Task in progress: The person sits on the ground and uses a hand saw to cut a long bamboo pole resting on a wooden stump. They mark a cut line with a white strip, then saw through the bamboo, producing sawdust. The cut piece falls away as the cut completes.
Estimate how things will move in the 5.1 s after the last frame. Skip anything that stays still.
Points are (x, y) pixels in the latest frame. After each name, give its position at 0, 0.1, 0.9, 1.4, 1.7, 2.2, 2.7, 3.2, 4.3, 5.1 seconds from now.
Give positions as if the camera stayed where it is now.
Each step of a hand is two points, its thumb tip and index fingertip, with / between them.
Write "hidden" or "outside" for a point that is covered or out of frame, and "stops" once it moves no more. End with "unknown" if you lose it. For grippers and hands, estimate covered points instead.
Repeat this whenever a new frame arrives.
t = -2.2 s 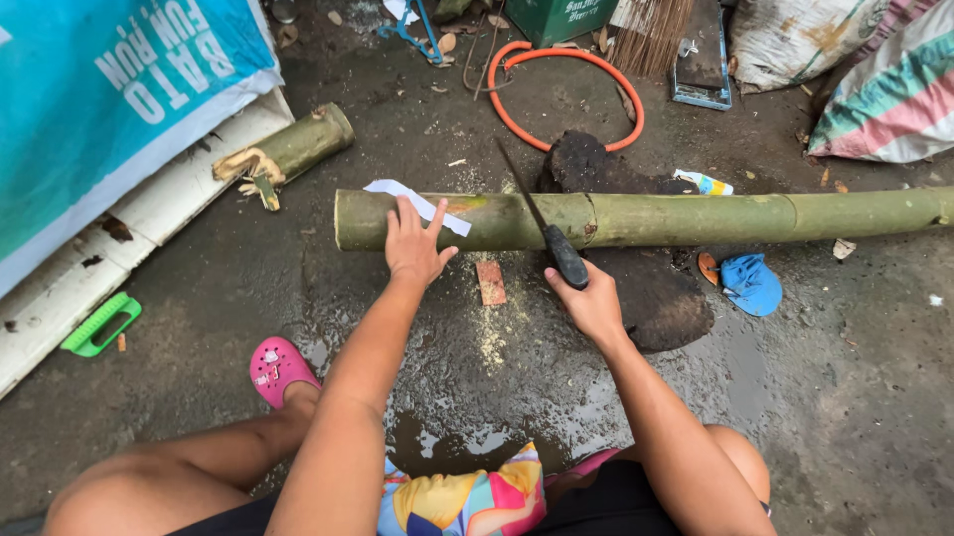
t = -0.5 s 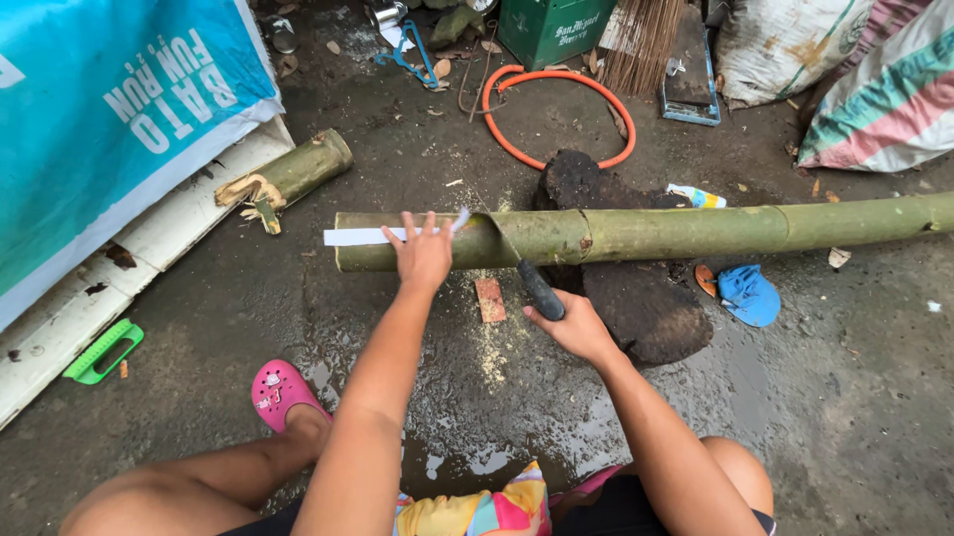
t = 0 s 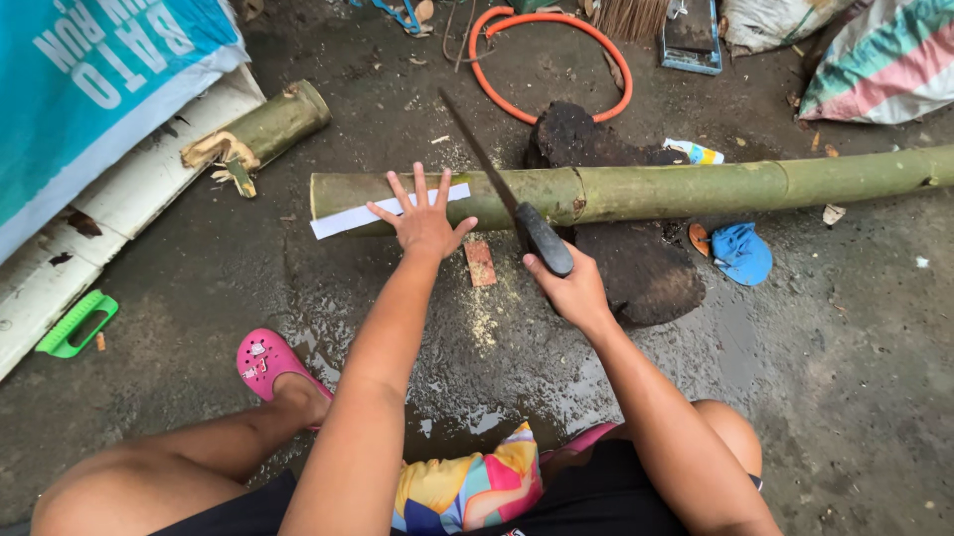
hand saw with dark handle: (511, 201) (499, 209) (512, 218) (521, 221) (511, 226) (495, 232) (490, 237) (488, 231) stops
white paper strip: (391, 208) (390, 197) (398, 190) (396, 193) stops
left hand: (474, 224)/(446, 171) (475, 225)/(446, 166) (361, 191)/(308, 173) (330, 201)/(317, 196) (330, 201)/(315, 197) (332, 206)/(318, 204) (329, 206)/(315, 204) stops
right hand: (525, 260)/(535, 255) (522, 267)/(530, 262) (528, 269)/(536, 274) (532, 264)/(539, 272) (527, 278)/(533, 283) (503, 286)/(512, 284) (493, 299)/(501, 300) (495, 291)/(502, 285) (493, 277)/(500, 289) (501, 282)/(505, 289)

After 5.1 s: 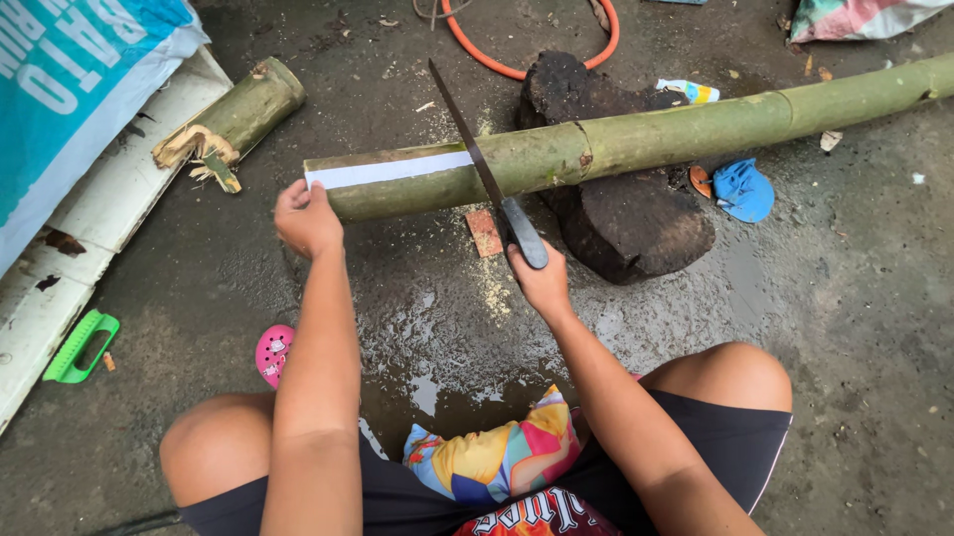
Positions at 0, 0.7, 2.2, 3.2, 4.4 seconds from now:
hand saw with dark handle: (493, 191) (492, 200) (539, 192) (531, 203) (500, 206)
left hand: (316, 185)/(305, 186) (336, 183)/(304, 170) (447, 215)/(478, 167) (447, 189)/(469, 149) (350, 177)/(311, 163)
right hand: (510, 248)/(514, 254) (498, 264)/(501, 260) (530, 251)/(533, 259) (524, 266)/(528, 263) (505, 275)/(510, 278)

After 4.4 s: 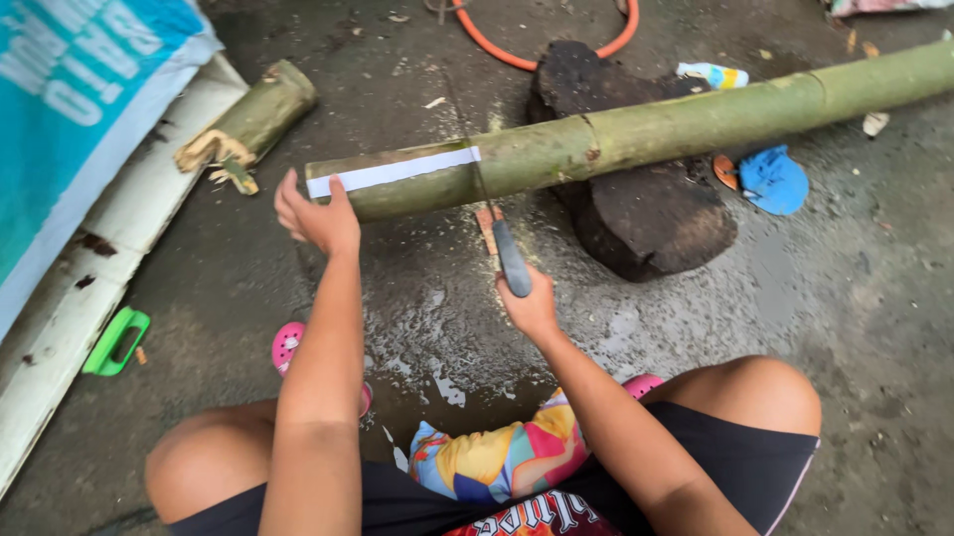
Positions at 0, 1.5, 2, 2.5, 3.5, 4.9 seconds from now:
hand saw with dark handle: (490, 205) (484, 208) (483, 208) (516, 190) stops
white paper strip: (394, 171) (394, 171) (379, 180) (373, 177) (381, 178) (380, 174)
left hand: (338, 182)/(298, 170) (413, 178)/(448, 174) (388, 189)/(396, 185) (312, 191)/(289, 190) (314, 190)/(292, 188) (426, 209)/(404, 167)
right hand: (498, 276)/(504, 279) (486, 278)/(491, 278) (489, 276)/(493, 272) (518, 255)/(523, 259) (523, 257)/(527, 261) (520, 262)/(526, 267)

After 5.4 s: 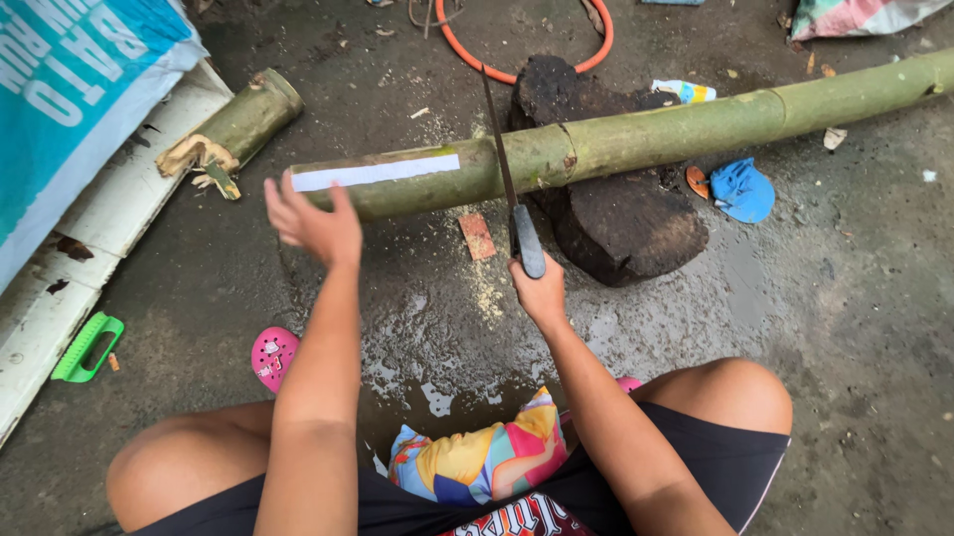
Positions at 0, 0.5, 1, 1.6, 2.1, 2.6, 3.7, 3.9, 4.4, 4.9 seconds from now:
hand saw with dark handle: (511, 195) (513, 188) (511, 188) (511, 189) (516, 194) (513, 193) (499, 195) (484, 199) (486, 203) (481, 207)
left hand: (337, 186)/(290, 173) (311, 185)/(295, 183) (309, 184)/(289, 183) (293, 197)/(267, 200) (423, 201)/(441, 186) (444, 195)/(465, 181) stops
right hand: (511, 261)/(517, 267) (512, 260)/(519, 265) (511, 258)/(518, 263) (516, 257)/(519, 262) (521, 257)/(524, 261) (518, 259)/(522, 262) (506, 267)/(510, 259) (495, 270)/(499, 263) (492, 273)/(497, 271) (486, 279)/(492, 277)

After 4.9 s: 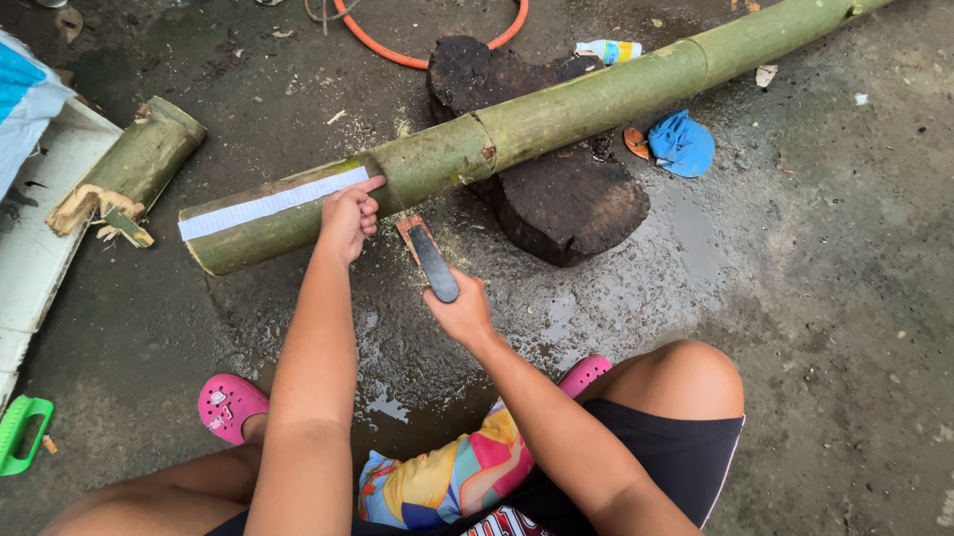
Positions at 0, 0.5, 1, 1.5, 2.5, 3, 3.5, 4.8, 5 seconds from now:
left hand: (364, 201)/(383, 181) (364, 201)/(383, 181) (364, 201)/(384, 180) (367, 197)/(354, 164) (383, 219)/(374, 160) stops

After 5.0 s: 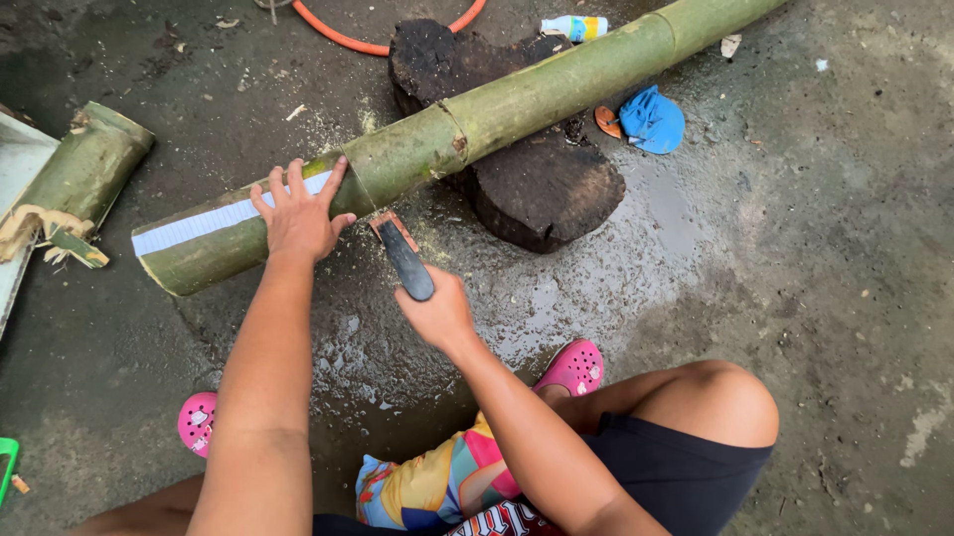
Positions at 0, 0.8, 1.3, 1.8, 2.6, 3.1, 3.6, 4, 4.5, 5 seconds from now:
hand saw with dark handle: (377, 210) (372, 205) (379, 214) (357, 176) (363, 190) (382, 218) (366, 179) (395, 154) (504, 166) (558, 124)
white paper strip: (232, 213) (232, 213) (232, 213) (232, 213) (232, 213) (232, 213) (232, 213) (232, 213) (253, 223) (405, 139)
left hand: (353, 220)/(343, 162) (354, 221)/(342, 162) (353, 221)/(343, 162) (353, 221)/(342, 160) (356, 223)/(345, 161) (357, 223)/(342, 160) (360, 224)/(346, 161) (364, 228)/(326, 163) (337, 181)/(332, 175) (487, 163)/(485, 160)
right hand: (400, 290)/(411, 293) (399, 282)/(408, 284) (406, 294)/(417, 297) (379, 248)/(381, 232) (383, 260)/(391, 259) (405, 296)/(416, 297) (388, 248)/(398, 250) (423, 212)/(428, 217) (530, 222)/(536, 229) (574, 177)/(579, 185)

